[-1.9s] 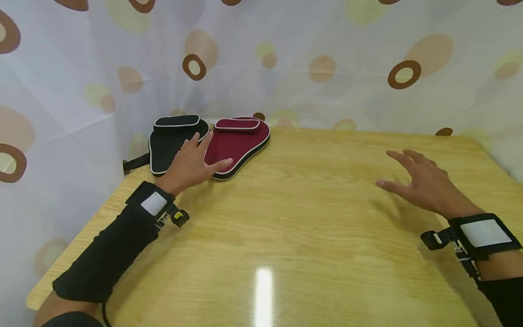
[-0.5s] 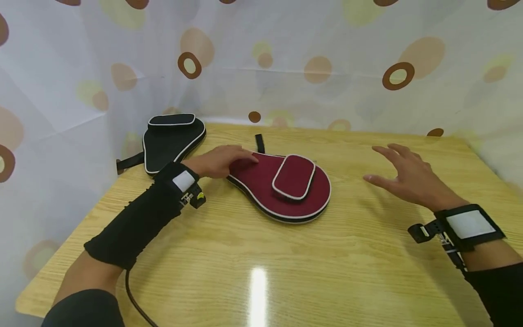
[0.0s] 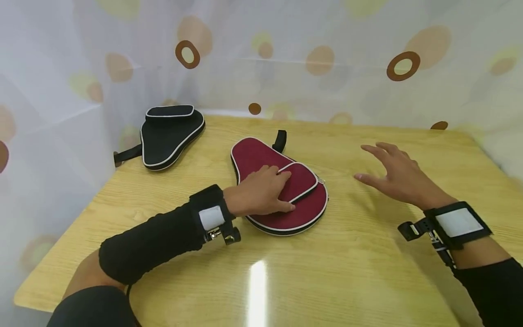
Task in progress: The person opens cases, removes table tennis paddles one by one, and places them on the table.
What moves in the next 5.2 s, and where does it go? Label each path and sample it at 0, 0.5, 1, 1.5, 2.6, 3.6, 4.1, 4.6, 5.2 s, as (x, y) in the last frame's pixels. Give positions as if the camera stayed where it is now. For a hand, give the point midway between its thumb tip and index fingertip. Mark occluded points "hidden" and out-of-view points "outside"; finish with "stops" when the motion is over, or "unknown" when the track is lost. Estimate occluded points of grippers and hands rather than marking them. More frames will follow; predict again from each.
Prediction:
maroon paddle case: (278, 184) (301, 179) (305, 168) (301, 168) (301, 171) (308, 173) (314, 180) stops
left hand: (296, 190) (303, 187) (312, 192) (327, 214) (283, 216) (276, 201) (288, 203) (304, 211) (297, 202)
right hand: (362, 162) (343, 168) (315, 176) (311, 179) (312, 183) (325, 173) (341, 171) (320, 185) (329, 189)

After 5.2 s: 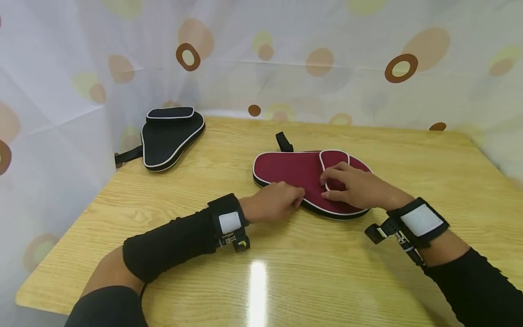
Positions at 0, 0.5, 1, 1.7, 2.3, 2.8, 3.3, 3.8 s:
maroon paddle case: (315, 183) (325, 177) (326, 177) (329, 177) (333, 179) (333, 176) (332, 174) (326, 163)
left hand: (295, 203) (289, 206) (291, 209) (287, 212) (291, 199) (309, 208) (324, 206) (326, 182)
right hand: (327, 190) (344, 182) (345, 171) (347, 168) (346, 162) (342, 158) (357, 157) (337, 123)

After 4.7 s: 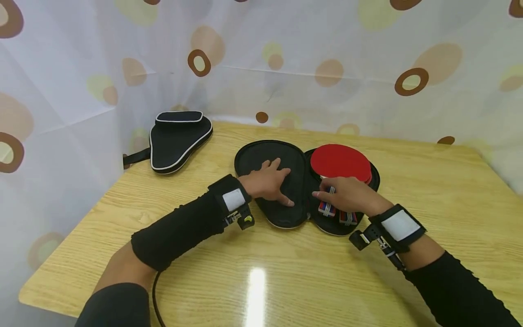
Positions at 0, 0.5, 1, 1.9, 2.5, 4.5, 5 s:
red table tennis paddle: (339, 167) (345, 167) (358, 160) (430, 172) (434, 178) (463, 172) (471, 170)
right hand: (322, 197) (347, 195) (360, 193) (428, 200) (434, 207) (489, 214) (502, 205)

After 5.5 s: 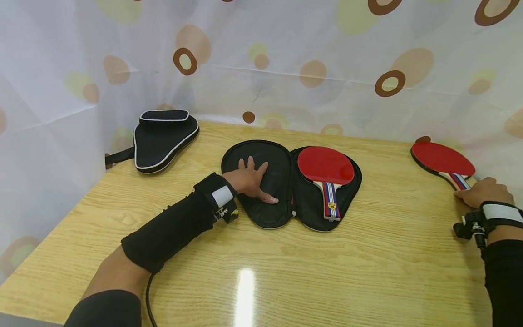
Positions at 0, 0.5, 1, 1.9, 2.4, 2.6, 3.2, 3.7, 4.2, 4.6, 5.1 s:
red table tennis paddle: (326, 171) (326, 171) (326, 171) (326, 170) (326, 170) (326, 169) (346, 164) (379, 161) (388, 166) (388, 168) (391, 162)
right hand: (472, 192) (473, 190) (472, 186) (330, 196) (330, 197) (332, 195) (361, 186) (387, 182) (398, 190) (393, 194) (394, 185)

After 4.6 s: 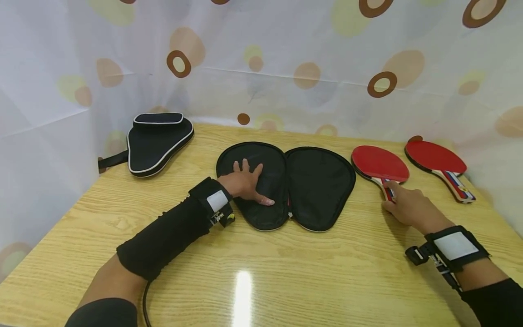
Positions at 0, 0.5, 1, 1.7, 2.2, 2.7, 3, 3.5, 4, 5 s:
maroon paddle case: (286, 185) (286, 185) (287, 185) (286, 185) (286, 186) (287, 186) (289, 188) (288, 186) (290, 183) (299, 177)
red table tennis paddle: (381, 168) (383, 162) (384, 157) (385, 157) (386, 157) (391, 157) stops
right hand: (386, 194) (386, 185) (387, 179) (386, 178) (386, 178) (373, 174) (339, 197) (338, 203) (340, 203) (334, 201)

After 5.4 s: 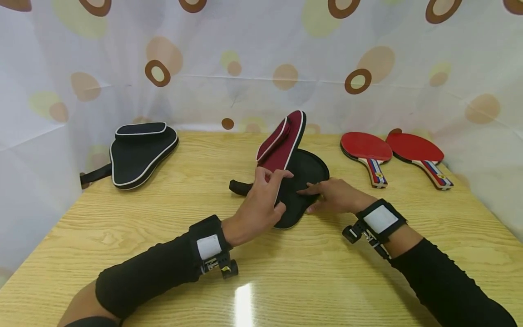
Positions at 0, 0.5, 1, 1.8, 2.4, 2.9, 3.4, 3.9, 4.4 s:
maroon paddle case: (289, 170) (290, 175) (289, 179) (287, 183) stops
left hand: (291, 188) (296, 204) (301, 215) (294, 216) (295, 217) (294, 218) (293, 218) (271, 213) (275, 221)
right hand: (307, 201) (306, 204) (310, 208) (317, 209) (317, 210) (316, 211) (317, 209) (307, 180) (300, 177)

